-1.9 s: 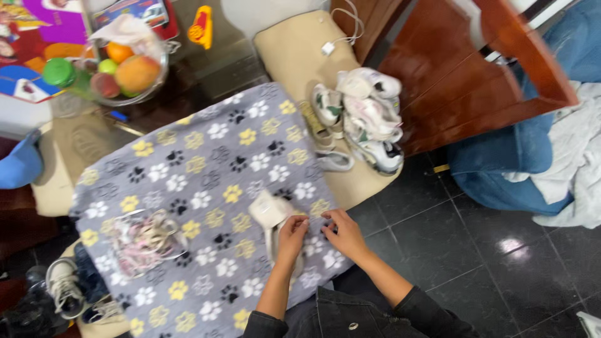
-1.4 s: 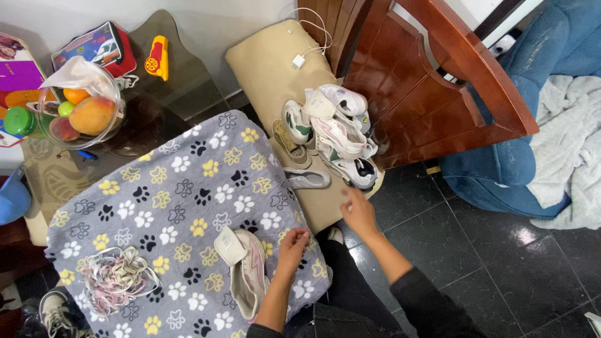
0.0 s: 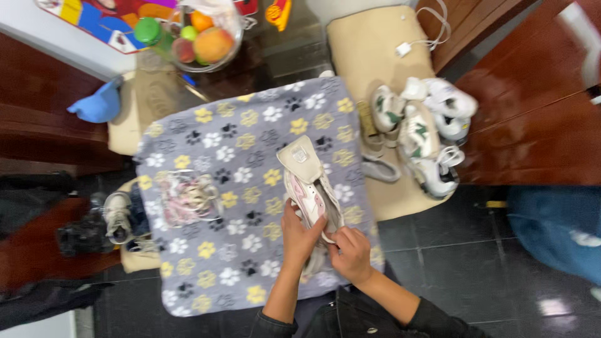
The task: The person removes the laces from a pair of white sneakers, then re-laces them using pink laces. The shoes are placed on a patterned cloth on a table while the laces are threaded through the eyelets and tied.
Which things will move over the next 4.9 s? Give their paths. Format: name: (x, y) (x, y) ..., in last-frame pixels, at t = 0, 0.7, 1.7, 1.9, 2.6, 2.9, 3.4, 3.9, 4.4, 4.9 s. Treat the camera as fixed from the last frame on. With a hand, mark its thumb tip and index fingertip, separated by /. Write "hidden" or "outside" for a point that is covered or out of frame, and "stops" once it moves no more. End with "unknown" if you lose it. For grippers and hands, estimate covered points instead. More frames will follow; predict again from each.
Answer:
white and pink sneaker: (311, 188) (249, 238) (255, 237) stops
left hand: (327, 218)/(289, 196) (267, 260)/(249, 234) (270, 241)/(251, 228) (262, 239)/(252, 229) (257, 241)/(254, 228) (257, 239)/(254, 227) (259, 241)/(259, 237) (257, 238)/(255, 230) (256, 239)/(253, 233) (252, 243)/(250, 234)
right hand: (330, 241)/(330, 237) (262, 256)/(266, 248) (259, 233)/(260, 223) (264, 238)/(264, 228) (267, 250)/(261, 234) (277, 250)/(265, 235) (250, 240)/(244, 227) (261, 249)/(250, 241) (266, 254)/(258, 246) (257, 265)/(251, 250)

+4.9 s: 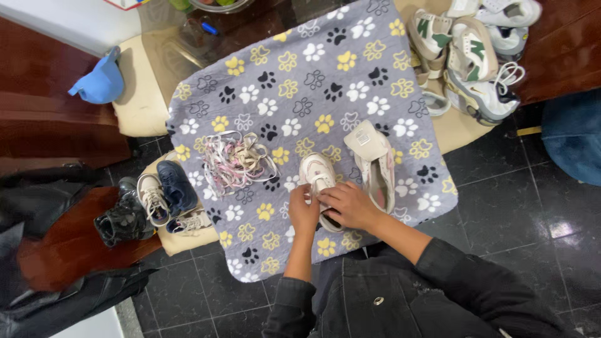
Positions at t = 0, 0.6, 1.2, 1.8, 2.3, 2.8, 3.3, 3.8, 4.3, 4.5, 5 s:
white and pink sneaker: (374, 167) (373, 168) (377, 175) (380, 176) (376, 175) (378, 176) (379, 173) (371, 168) (356, 176) stops
left hand: (314, 195)/(310, 187) (377, 158)/(351, 151) (376, 155)/(372, 143) (382, 180)/(380, 164) (366, 178)/(360, 169) (361, 179)/(358, 170) (370, 185)/(362, 172) (366, 195)/(357, 174) (337, 204)/(333, 204) (328, 208)/(315, 208) (307, 200)/(309, 203)
right hand: (330, 214)/(321, 199) (376, 176)/(388, 154) (385, 170)/(385, 164) (387, 170)/(378, 156) (386, 180)/(373, 172) (391, 185)/(381, 175) (389, 194)/(388, 167) (383, 188)/(384, 164) (371, 193)/(362, 177) (365, 190)/(362, 186) (361, 191)/(356, 182)

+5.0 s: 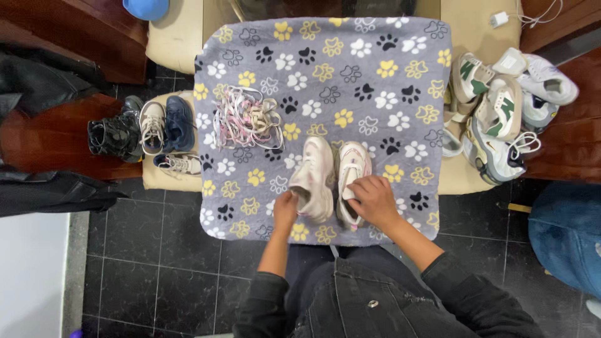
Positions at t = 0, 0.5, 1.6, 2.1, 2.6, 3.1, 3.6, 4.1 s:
white and pink sneaker: (313, 179) (315, 177) (298, 189) stops
tangle of pink and white shoelaces: (247, 118) (247, 118) (238, 116) (231, 115) (234, 124) (247, 138) stops
left hand: (297, 189)/(298, 193) (288, 188)/(294, 181) (255, 150)/(256, 146) (260, 141)/(259, 131) (228, 150)/(231, 142) (255, 180)/(256, 174) (278, 187)/(277, 174) (276, 186)/(277, 176)
right hand: (351, 199)/(350, 188) (345, 204)/(333, 187) (262, 134)/(269, 129) (279, 145)/(281, 150) (321, 155)/(323, 149) (320, 219)/(318, 212) (288, 209)/(294, 190) (282, 200)/(281, 204)

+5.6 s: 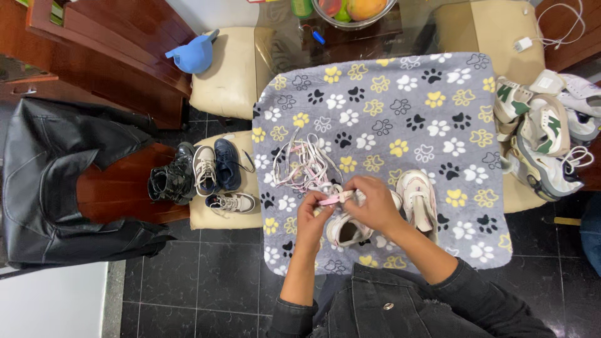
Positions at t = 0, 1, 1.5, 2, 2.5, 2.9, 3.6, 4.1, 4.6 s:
tangle of pink and white shoelaces: (310, 172) (316, 187) (331, 185) (343, 183) (337, 186) (338, 185) (343, 193) (365, 190) (360, 188)
left hand: (335, 206)/(329, 202) (286, 184)/(284, 183) (326, 194)/(330, 198) (311, 190)/(316, 189) (345, 199)/(339, 190) (357, 198)/(351, 192) (372, 201)/(371, 193) (346, 182)/(347, 176) (362, 186)/(363, 176)
right hand: (347, 202)/(348, 192) (389, 173)/(386, 163) (356, 175)/(353, 175) (397, 152)/(398, 146) (362, 185)/(356, 179) (364, 191)/(359, 185) (385, 191)/(389, 195) (413, 188)/(420, 185) (382, 189)/(376, 190)

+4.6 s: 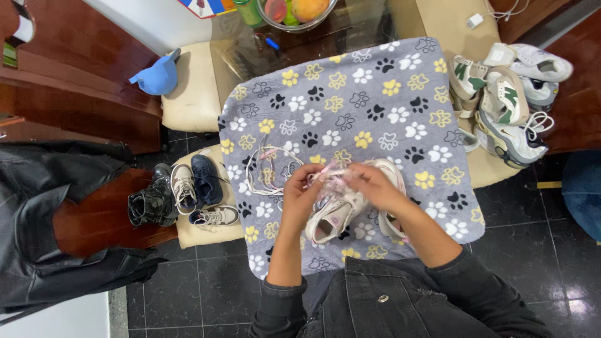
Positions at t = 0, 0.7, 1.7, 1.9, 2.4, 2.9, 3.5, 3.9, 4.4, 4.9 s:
tangle of pink and white shoelaces: (324, 181) (307, 182) (311, 182) (313, 185) (312, 188) (309, 189) (305, 191) (304, 195) (308, 198) (306, 187)
left hand: (323, 179)/(324, 170) (286, 193)/(287, 185) (299, 200)/(304, 190) (320, 205)/(322, 193) (316, 213)/(317, 204) (317, 206)/(320, 204) (286, 213)/(291, 205) (278, 202)/(287, 201) (291, 205)/(307, 196) (295, 197)/(281, 185)
right hand: (345, 179)/(341, 181) (371, 147)/(365, 134) (376, 154)/(368, 148) (343, 190)/(331, 164) (340, 192)/(344, 199) (328, 212)/(327, 205) (346, 175)/(349, 182) (334, 207)/(331, 191) (330, 190)/(328, 187) (342, 181)/(339, 183)

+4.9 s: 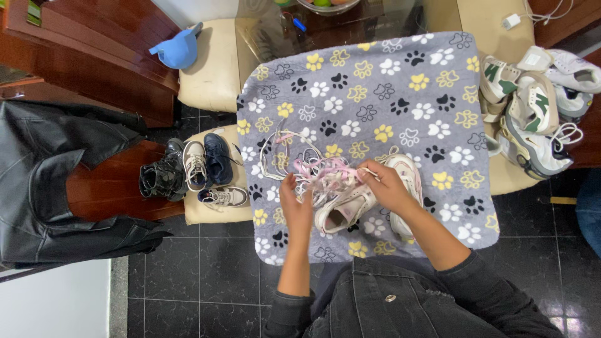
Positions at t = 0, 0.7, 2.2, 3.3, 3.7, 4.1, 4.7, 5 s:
left hand: (310, 186)/(296, 172) (326, 192)/(328, 187) (281, 190)/(279, 187) (286, 186)/(291, 181) (301, 183)/(311, 172) (287, 183)/(294, 181) (392, 217)/(378, 211) (317, 183)/(316, 178)
right hand: (360, 174)/(356, 176) (388, 135)/(380, 141) (366, 151)/(370, 138) (358, 177)/(351, 176) (354, 179)/(346, 173) (355, 169)/(360, 178) (367, 168)/(360, 179) (427, 181)/(427, 179)

